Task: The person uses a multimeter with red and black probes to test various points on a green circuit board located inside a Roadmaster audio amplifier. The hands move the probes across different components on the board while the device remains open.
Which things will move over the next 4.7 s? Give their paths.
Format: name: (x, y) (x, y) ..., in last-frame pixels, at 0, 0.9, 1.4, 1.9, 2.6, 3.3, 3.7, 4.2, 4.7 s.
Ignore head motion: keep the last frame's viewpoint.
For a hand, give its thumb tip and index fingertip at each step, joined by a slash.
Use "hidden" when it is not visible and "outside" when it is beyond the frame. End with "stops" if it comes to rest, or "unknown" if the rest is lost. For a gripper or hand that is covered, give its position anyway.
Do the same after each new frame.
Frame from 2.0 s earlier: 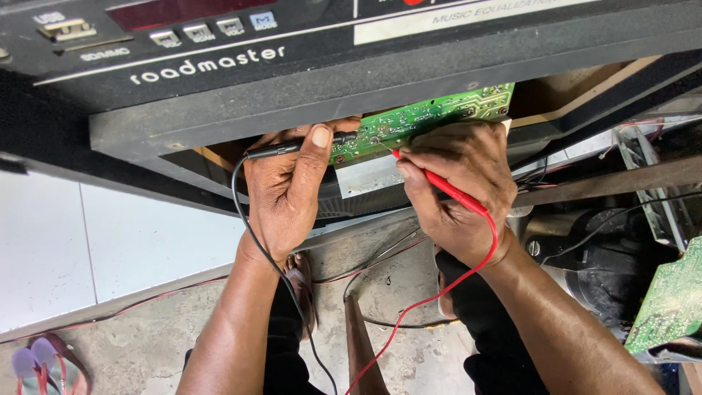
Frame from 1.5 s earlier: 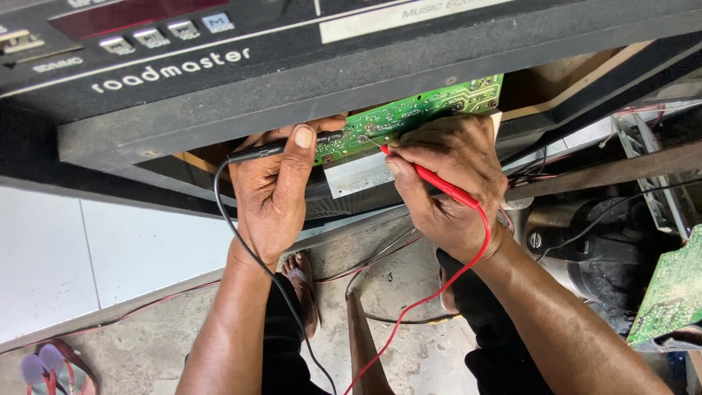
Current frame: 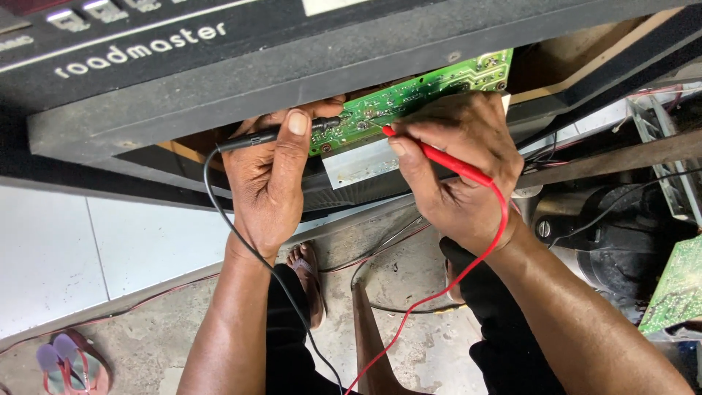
red multimeter probe: (440, 157) (442, 149) (435, 153) (436, 155) (437, 156) (433, 162) (436, 164) (429, 171) (416, 178)
green circuit board with heatsink: (408, 104) (393, 104) (396, 105) (400, 105) (403, 105) (405, 105) (408, 103) (403, 104) (392, 108)
left hand: (300, 116)/(341, 119) (298, 123)/(283, 184) (295, 117)/(292, 179) (298, 117)/(323, 153) (300, 117)/(288, 181) (300, 117)/(323, 146) (302, 119)/(287, 181) (301, 117)/(276, 181) (297, 119)/(281, 179)
right hand: (395, 137)/(401, 134) (391, 130)/(397, 133) (390, 130)/(395, 132) (393, 132)/(399, 134) (393, 134)/(394, 130) (390, 138)/(389, 135) (393, 145)/(391, 138) (389, 151)/(387, 143) (379, 154)/(374, 152)

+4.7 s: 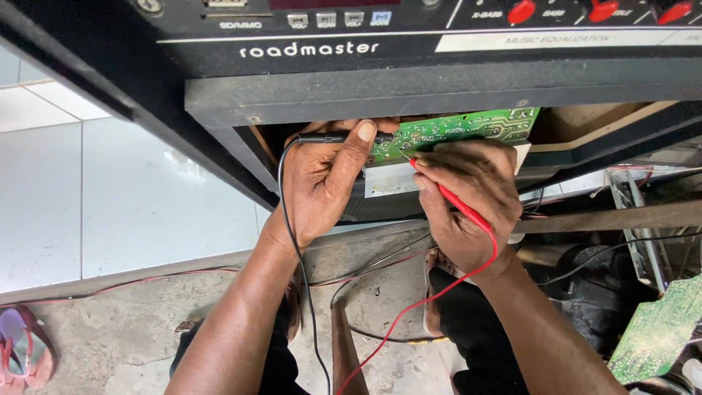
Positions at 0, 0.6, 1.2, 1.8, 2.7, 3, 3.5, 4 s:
red multimeter probe: (451, 197) (463, 190) (459, 191) (465, 188) (475, 195) (465, 200) (453, 200) (450, 235)
left hand: (369, 127)/(334, 177) (371, 128)/(331, 177) (370, 127)/(331, 177) (371, 127)/(330, 176) (373, 129)/(330, 178) (372, 126)/(347, 178) (372, 128)/(348, 179) (365, 128)/(371, 149)
right hand: (421, 171)/(416, 169) (434, 162)/(432, 159) (427, 166)/(426, 161) (435, 162)/(431, 160) (445, 169)/(442, 168) (435, 169)/(433, 168) (428, 170)/(426, 169) (418, 211)/(412, 207)

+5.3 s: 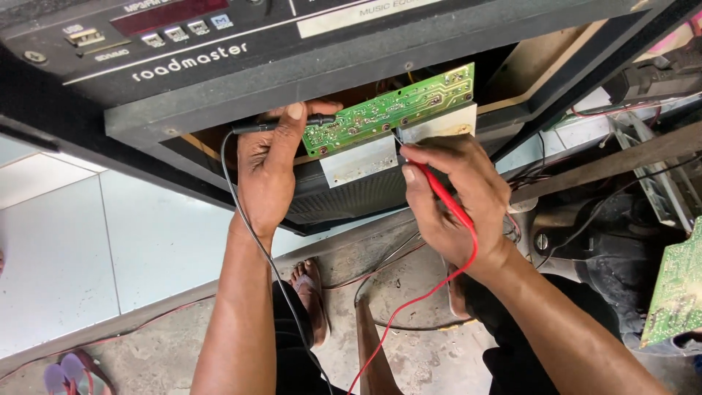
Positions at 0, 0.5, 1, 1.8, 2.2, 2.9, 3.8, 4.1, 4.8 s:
red multimeter probe: (438, 189) (397, 175) (399, 173) (401, 169) (401, 169) (405, 168) (413, 179) (411, 192) (409, 177)
right hand: (406, 168)/(406, 155) (370, 150)/(365, 140) (370, 147)/(364, 139) (371, 144)/(365, 132) (375, 143)/(368, 131) (376, 140)/(369, 130) (382, 156)/(377, 146) (386, 171)/(377, 163) (383, 154)/(384, 146)

